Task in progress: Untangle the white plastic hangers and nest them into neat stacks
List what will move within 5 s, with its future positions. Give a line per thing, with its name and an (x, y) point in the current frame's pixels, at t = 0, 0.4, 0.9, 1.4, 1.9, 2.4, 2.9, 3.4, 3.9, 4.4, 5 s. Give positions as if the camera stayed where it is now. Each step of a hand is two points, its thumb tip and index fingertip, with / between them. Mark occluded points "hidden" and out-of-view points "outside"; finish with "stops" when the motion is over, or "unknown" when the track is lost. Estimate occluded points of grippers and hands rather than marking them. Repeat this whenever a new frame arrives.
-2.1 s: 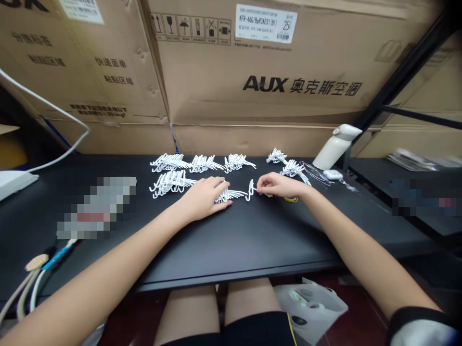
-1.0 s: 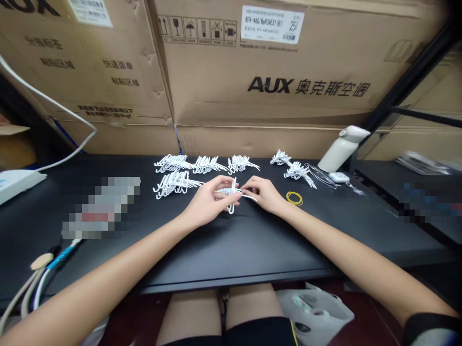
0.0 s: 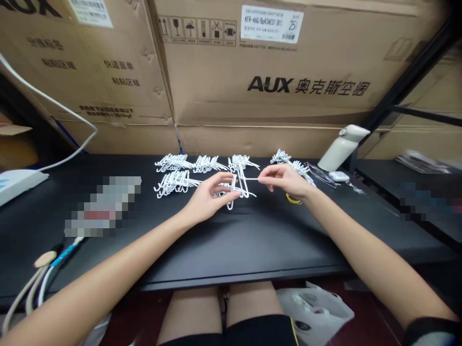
bunch of white plastic hangers: (232, 192) (231, 190) (229, 188) (228, 188) (225, 184) (228, 190) (227, 189) (228, 190) (237, 202) (231, 192) (230, 188)
white plastic hanger: (243, 181) (236, 189) hidden hidden hidden hidden hidden hidden hidden hidden hidden
white plastic hanger: hidden hidden hidden hidden hidden hidden (238, 185) (243, 192) (246, 194) (257, 168) (236, 186)
left hand: (240, 195)/(237, 180) (238, 191)/(231, 177) (238, 189)/(233, 173) (236, 187)/(232, 171) (232, 182)/(228, 170) (236, 187)/(233, 177) (233, 185)/(230, 176) (235, 188)/(234, 176) (243, 202)/(247, 187) (237, 192)/(237, 177) (235, 190)/(234, 173)
right hand: (258, 182)/(260, 183) (253, 190)/(253, 191) (250, 189)/(248, 192) (248, 191)/(248, 190) (244, 195)/(236, 183) (241, 191)/(234, 193) (249, 193)/(245, 191) (252, 184)/(257, 189) (257, 189)/(256, 191) (268, 164)/(267, 164) (249, 184)/(249, 188)

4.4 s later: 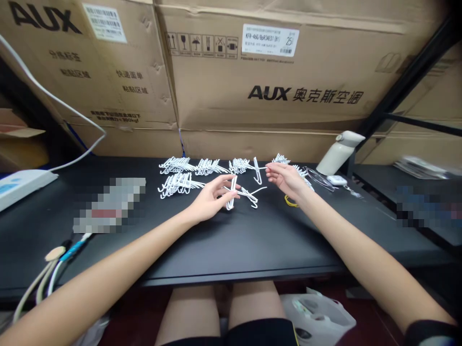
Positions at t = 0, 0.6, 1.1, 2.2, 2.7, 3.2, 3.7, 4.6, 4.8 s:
white plastic hanger: (257, 170) (237, 187) (238, 187) hidden hidden hidden hidden hidden hidden
white plastic hanger: (249, 197) (249, 197) (249, 197) (249, 197) (249, 197) (249, 197) (249, 197) (260, 182) (255, 179)
left hand: (237, 193)/(237, 179) (236, 191)/(235, 175) (235, 188)/(234, 173) (238, 190)/(236, 176) (239, 192)/(237, 177) (240, 192)/(243, 182) (243, 197)/(245, 184) (232, 183)/(230, 179) (233, 187)/(233, 180)
right hand: (267, 167)/(267, 167) (249, 186)/(249, 189) (248, 185)/(251, 190) (246, 188)/(249, 196) (247, 193)/(248, 197) (242, 201)/(243, 208) (242, 204)/(240, 209) (261, 192)/(264, 190) (259, 189)/(262, 188)

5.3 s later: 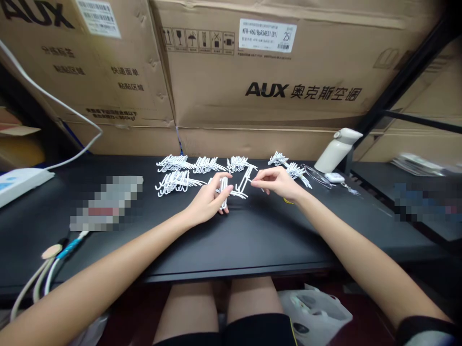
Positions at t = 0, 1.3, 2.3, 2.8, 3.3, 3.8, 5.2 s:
bunch of white plastic hangers: (224, 193) (227, 193) (219, 187) (214, 184) (213, 184) (215, 186) (219, 188)
white plastic hanger: (245, 179) (232, 193) hidden hidden hidden hidden hidden
white plastic hanger: hidden hidden hidden hidden hidden (242, 182) (239, 170)
left hand: (234, 188)/(233, 179) (234, 186)/(235, 181) (225, 175)/(225, 180) (215, 169)/(216, 174) (214, 167)/(216, 172) (215, 170)/(218, 175) (225, 177)/(226, 180)
right hand: (252, 186)/(253, 187) (240, 195)/(238, 198) (240, 189)/(236, 192) (236, 202)/(228, 192) (241, 195)/(235, 188) (251, 190)/(249, 191) (252, 178)/(249, 177)

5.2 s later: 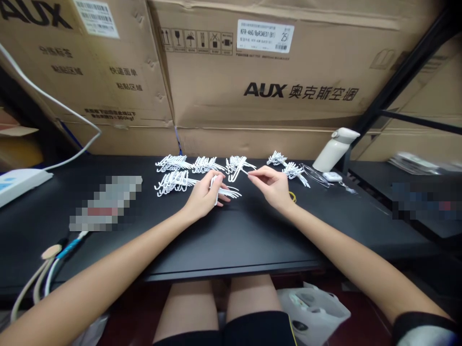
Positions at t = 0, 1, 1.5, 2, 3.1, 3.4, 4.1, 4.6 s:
bunch of white plastic hangers: (218, 188) (221, 191) (205, 178) (203, 178) (215, 189) (212, 186) (215, 188) (217, 192)
white plastic hanger: hidden hidden (220, 186) (222, 187) (230, 170) (221, 184) hidden hidden
left hand: (224, 177)/(225, 180) (230, 182)/(229, 180) (208, 164)/(209, 166) (211, 166)/(212, 170) (222, 177)/(222, 179) (219, 175)/(218, 175) (222, 177)/(221, 176) (219, 173)/(225, 179)
right hand: (250, 177)/(247, 177) (235, 197)/(234, 196) (238, 192)/(235, 189) (236, 188)/(237, 190) (242, 177)/(242, 178) (234, 186)/(236, 188) (230, 189)/(228, 192) (226, 197)/(226, 202)

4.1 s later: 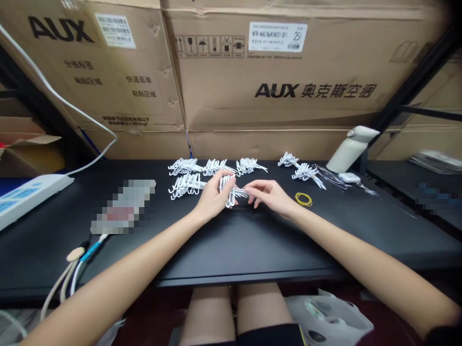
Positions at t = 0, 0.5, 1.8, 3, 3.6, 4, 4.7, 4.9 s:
bunch of white plastic hangers: (229, 190) (231, 194) (213, 178) (220, 189) (222, 190) (222, 191) (225, 189) (224, 188)
white plastic hanger: hidden hidden hidden hidden hidden (235, 189) (244, 170) (239, 175)
left hand: (236, 179)/(235, 177) (233, 175)/(239, 180) (214, 163)/(216, 170) (232, 176)/(228, 187) (233, 177)/(228, 187) (236, 180)/(230, 189) (235, 176)/(231, 185) (235, 175)/(230, 184)
right hand: (245, 191)/(242, 193) (241, 200)/(241, 204) (239, 208)/(232, 190) (247, 203)/(240, 194) (246, 197)/(243, 199) (249, 191)/(247, 195) (259, 174)/(261, 178) (253, 179)/(254, 183)

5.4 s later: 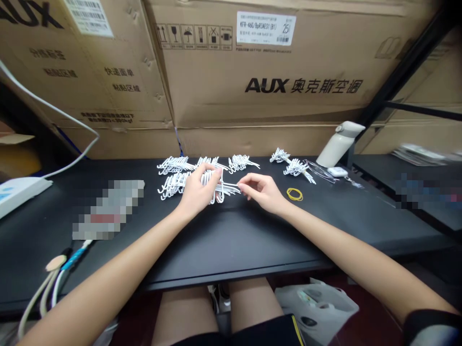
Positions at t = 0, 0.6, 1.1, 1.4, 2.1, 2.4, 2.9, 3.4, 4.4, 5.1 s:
bunch of white plastic hangers: (215, 185) (215, 185) (216, 186) (216, 187) (223, 198) (222, 199) (222, 200) (206, 177) (214, 189) (220, 192)
white plastic hanger: hidden hidden hidden hidden hidden hidden hidden (221, 190) (246, 161) (236, 184)
left hand: (223, 171)/(220, 176) (223, 169)/(219, 181) (226, 173)/(221, 178) (227, 173)/(227, 176) (235, 185)/(232, 187) (239, 186)/(234, 189) (240, 196)/(238, 192) (208, 164)/(209, 166) (228, 181)/(225, 178) (234, 182)/(229, 179)
right hand: (239, 187)/(238, 190) (237, 187)/(237, 189) (237, 186)/(238, 188) (236, 186)/(236, 188) (230, 207)/(233, 214) (231, 203)/(233, 213) (232, 206)/(230, 215) (237, 195)/(232, 188) (258, 173)/(261, 175) (252, 189)/(252, 190)

